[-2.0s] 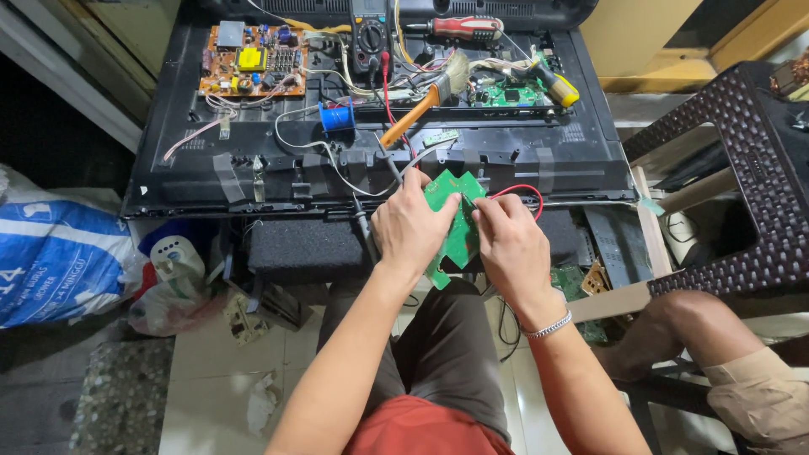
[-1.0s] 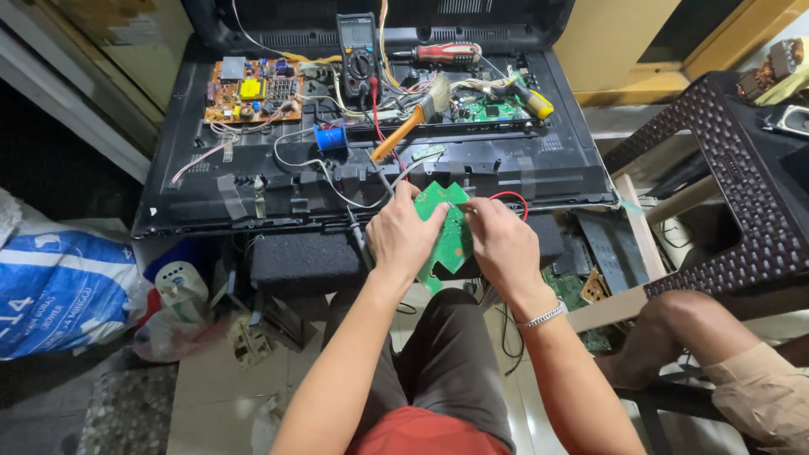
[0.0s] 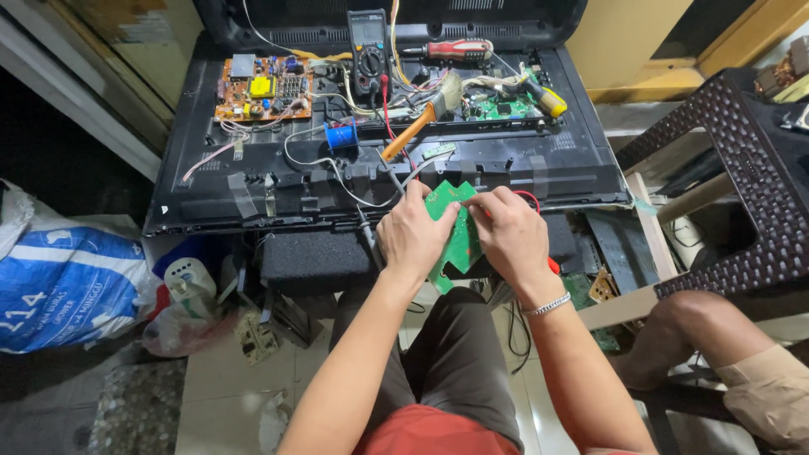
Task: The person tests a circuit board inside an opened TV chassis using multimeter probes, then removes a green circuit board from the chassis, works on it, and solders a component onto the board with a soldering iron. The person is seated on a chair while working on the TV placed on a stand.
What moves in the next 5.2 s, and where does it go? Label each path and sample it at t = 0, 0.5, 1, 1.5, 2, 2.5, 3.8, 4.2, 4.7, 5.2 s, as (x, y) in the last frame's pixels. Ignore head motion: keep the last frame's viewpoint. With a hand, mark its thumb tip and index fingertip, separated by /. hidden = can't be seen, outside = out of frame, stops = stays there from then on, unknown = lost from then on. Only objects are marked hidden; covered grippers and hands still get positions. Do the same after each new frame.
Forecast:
red utility knife: (551, 264) (550, 264) (553, 263) (548, 263) (540, 260) (542, 262) (541, 254) stops

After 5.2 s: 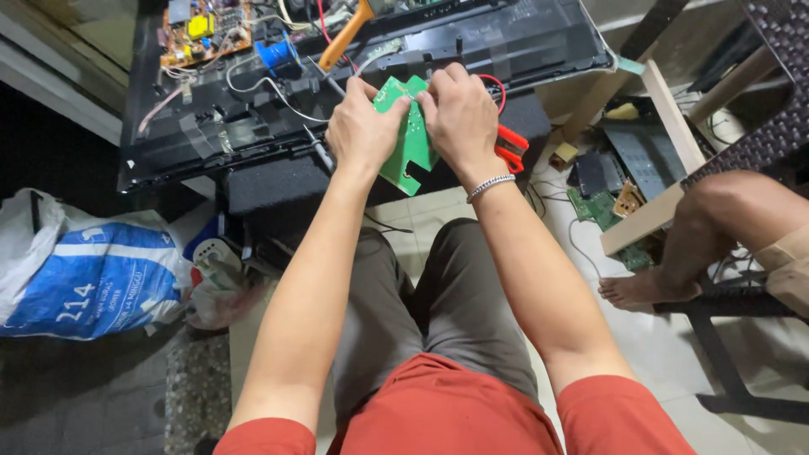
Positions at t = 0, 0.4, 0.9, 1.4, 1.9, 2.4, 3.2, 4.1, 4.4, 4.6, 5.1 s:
right hand: (418, 94)/(432, 95) (419, 95)/(430, 97) (412, 93)/(424, 93) (415, 90)/(427, 91) (415, 86)/(427, 87) (409, 87)/(423, 86) (409, 88)/(425, 91) (413, 84)/(421, 82) (420, 82)/(431, 81) (417, 89)/(428, 87) (417, 94)/(428, 94)

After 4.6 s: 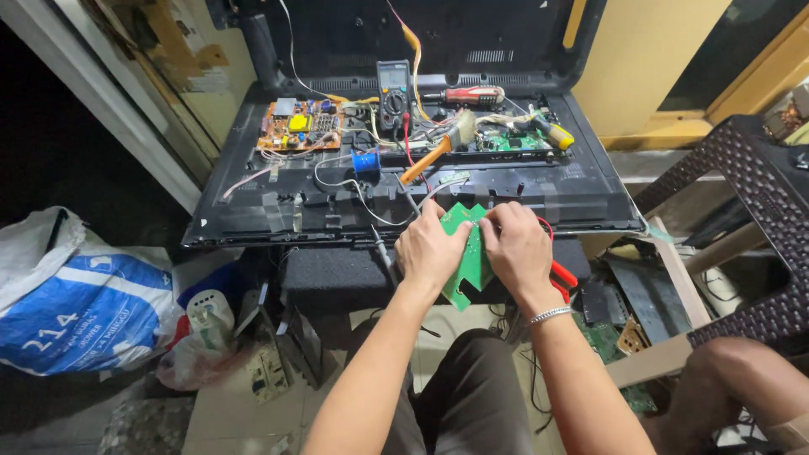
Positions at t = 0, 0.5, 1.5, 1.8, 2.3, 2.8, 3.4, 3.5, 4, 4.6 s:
red utility knife: (556, 270) (553, 277) (565, 271) (564, 274) (564, 270) (561, 273) (563, 273) (567, 272) (567, 288) (548, 286)
right hand: (483, 221)/(492, 221) (481, 223)/(490, 225) (490, 216)/(500, 221) (486, 219)/(495, 222) (486, 220)/(495, 222) (481, 223)/(492, 226) (481, 217)/(491, 219) (484, 213)/(493, 216) (482, 213)/(490, 215) (522, 218)/(523, 213)

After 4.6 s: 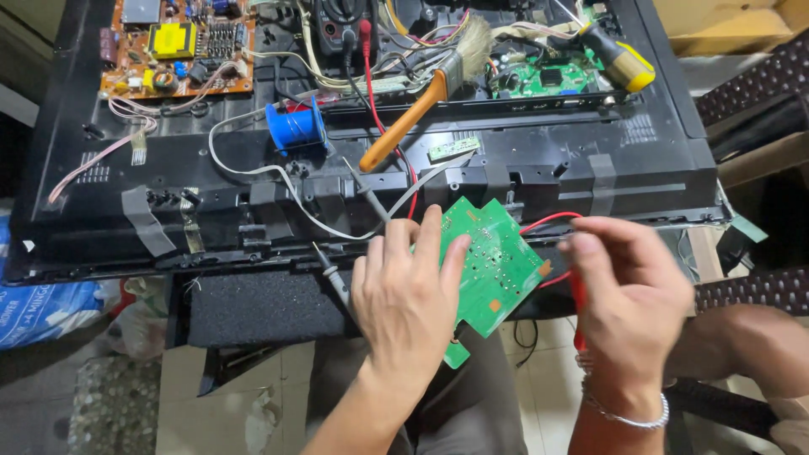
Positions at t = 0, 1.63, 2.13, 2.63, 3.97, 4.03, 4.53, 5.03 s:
red utility knife: (579, 293) (547, 136) stops
blue solder wire spool: (295, 126) (295, 126) (295, 126) (295, 126) (342, 171) (408, 240) (567, 426) (436, 300)
orange soldering iron: hidden hidden hidden hidden (752, 301) (759, 318) (672, 381) (642, 302)
right hand: (576, 237)/(577, 226) outside (589, 187)/(574, 188) (535, 183)/(521, 180) (774, 325)/(742, 305) (767, 355)/(748, 320) (624, 409)/(695, 402) (707, 336)/(681, 306)

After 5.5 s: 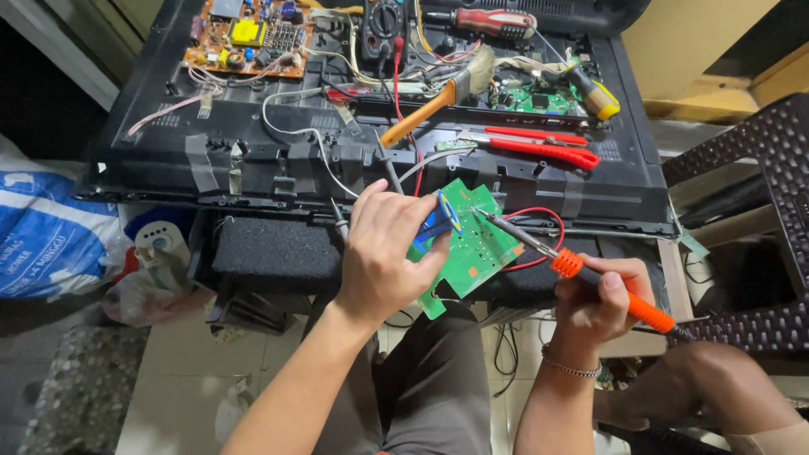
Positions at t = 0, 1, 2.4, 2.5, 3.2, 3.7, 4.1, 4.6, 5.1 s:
right hand: (619, 275)/(594, 267) (600, 287)/(583, 276) (607, 292)/(584, 280) (607, 290)/(585, 278) (605, 287)/(585, 273) (606, 290)/(585, 282) stops

